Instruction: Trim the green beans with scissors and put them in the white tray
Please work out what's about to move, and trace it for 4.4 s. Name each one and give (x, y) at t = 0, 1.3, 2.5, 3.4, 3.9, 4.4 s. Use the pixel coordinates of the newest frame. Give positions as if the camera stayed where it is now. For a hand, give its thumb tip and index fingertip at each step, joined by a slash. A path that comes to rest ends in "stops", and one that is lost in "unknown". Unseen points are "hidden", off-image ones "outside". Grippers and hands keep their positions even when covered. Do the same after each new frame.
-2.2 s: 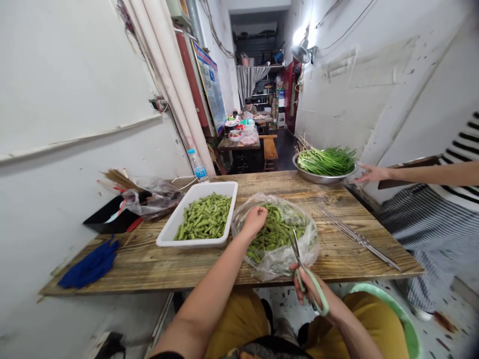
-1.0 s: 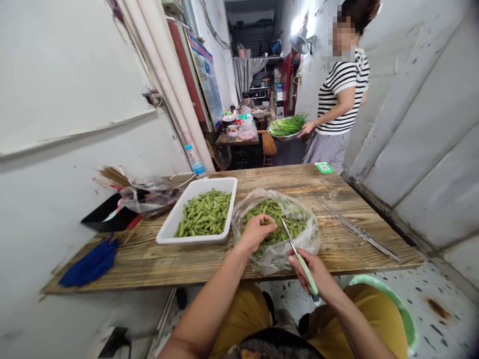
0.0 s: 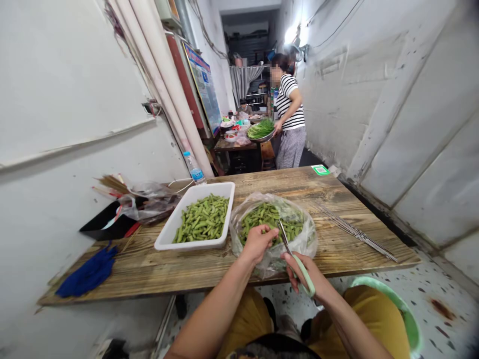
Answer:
green bean pod: (275, 234) (270, 243) (261, 219) (266, 226) (265, 226) (206, 212)
left hand: (280, 229)/(270, 234) (277, 243)/(276, 254) (269, 222)/(266, 220) (275, 229)/(269, 232) (272, 223)/(268, 227) (216, 208)/(215, 209)
right hand: (284, 254)/(286, 268) (281, 268)/(281, 267) (280, 250)/(281, 257) (275, 254)/(283, 264) (281, 249)/(283, 263) (287, 253)/(283, 256)

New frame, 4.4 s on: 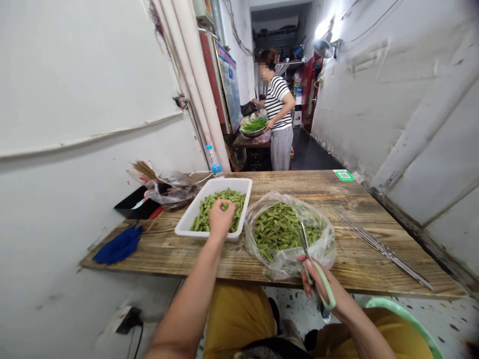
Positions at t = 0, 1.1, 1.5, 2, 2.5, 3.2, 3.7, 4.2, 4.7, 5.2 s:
green bean pod: hidden (277, 229) (285, 237) (277, 224) (281, 232) (281, 239) hidden hidden hidden hidden
left hand: (234, 203)/(233, 204) (278, 226)/(278, 223) (287, 232)/(285, 234) (279, 220)/(273, 223) (286, 231)/(289, 238) (285, 238)/(284, 243) (274, 225)/(278, 222) (279, 223)/(282, 222) (286, 234)/(288, 231) (291, 237)/(289, 234)
right hand: (305, 259)/(298, 261) (300, 260)/(292, 263) (300, 258)/(300, 275) (305, 262)/(299, 264) (296, 266)/(293, 263) (292, 269)/(295, 273) (305, 268)/(299, 268) (299, 272)/(294, 270) (296, 265)/(294, 260) (293, 270)/(293, 272)

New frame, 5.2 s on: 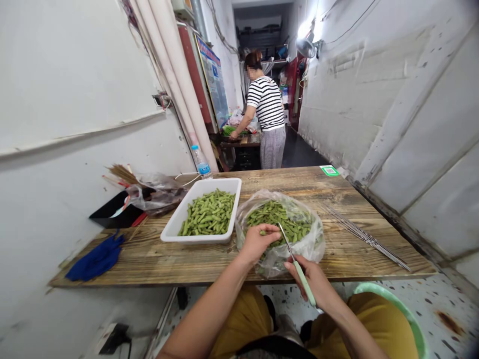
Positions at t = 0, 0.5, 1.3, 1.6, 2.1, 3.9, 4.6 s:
left hand: (281, 234)/(279, 231) (280, 227)/(278, 224) (279, 231)/(276, 235) (279, 235)/(276, 238) (226, 198)/(223, 186) (281, 226)/(276, 225) (278, 232)/(278, 222)

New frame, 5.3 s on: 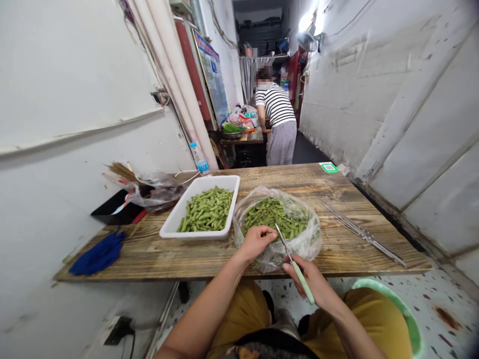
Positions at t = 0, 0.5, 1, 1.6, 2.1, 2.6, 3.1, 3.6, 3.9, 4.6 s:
scissors with pale green handles: (294, 261) (293, 263) (296, 259) (292, 253) (292, 252) (293, 254) (290, 255) (297, 254) (304, 256) (304, 260)
left hand: (278, 235)/(278, 237) (280, 238)/(279, 241) (240, 206)/(240, 200) (274, 221)/(275, 223) (280, 229)/(279, 233) (281, 230)/(279, 234) (277, 225)/(271, 229) (270, 217)/(264, 220) (279, 212)/(280, 210) (278, 208)/(281, 207)

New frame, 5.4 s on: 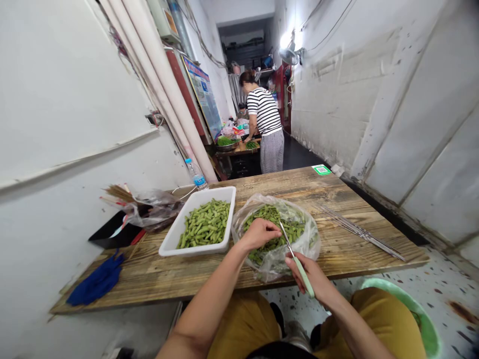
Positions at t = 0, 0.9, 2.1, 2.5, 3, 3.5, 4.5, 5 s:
scissors with pale green handles: (295, 258) (294, 261) (305, 259) (306, 263) (302, 265) (299, 264) (294, 263) (292, 262)
green bean pod: (275, 231) (272, 241) hidden hidden hidden hidden hidden hidden
left hand: (282, 234)/(282, 236) (278, 233)/(272, 234) (202, 215)/(201, 208) (267, 242)/(263, 221) (256, 230)/(259, 224) (257, 223)/(261, 220) (275, 236)/(270, 236) (268, 230)/(261, 233)
right hand: (284, 260)/(283, 260) (285, 259)/(283, 265) (297, 259)/(293, 257) (297, 262)/(296, 260) (293, 266)/(292, 264) (290, 266)/(288, 263) unknown

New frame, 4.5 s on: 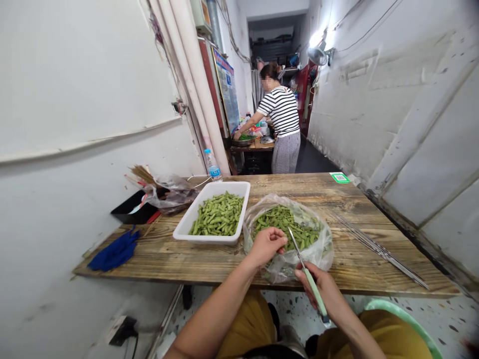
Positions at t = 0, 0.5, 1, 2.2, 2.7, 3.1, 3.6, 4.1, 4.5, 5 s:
scissors with pale green handles: (309, 270) (307, 269) (304, 266) (334, 264) (337, 261) (339, 258) (332, 249) (314, 218) (322, 228) (342, 246)
clear plastic bag of green beans: (288, 236) (288, 236) (288, 236) (286, 240) (285, 238) (287, 239) (287, 236) (280, 226) (282, 232) (289, 240)
left hand: (291, 239)/(285, 238) (285, 231)/(276, 234) (288, 234)/(279, 239) (252, 248)/(250, 262) (253, 244)/(251, 260) (252, 244)/(250, 259) (271, 272)/(266, 249) (261, 242)/(267, 245) (280, 270)/(279, 271) (296, 266)/(314, 253)

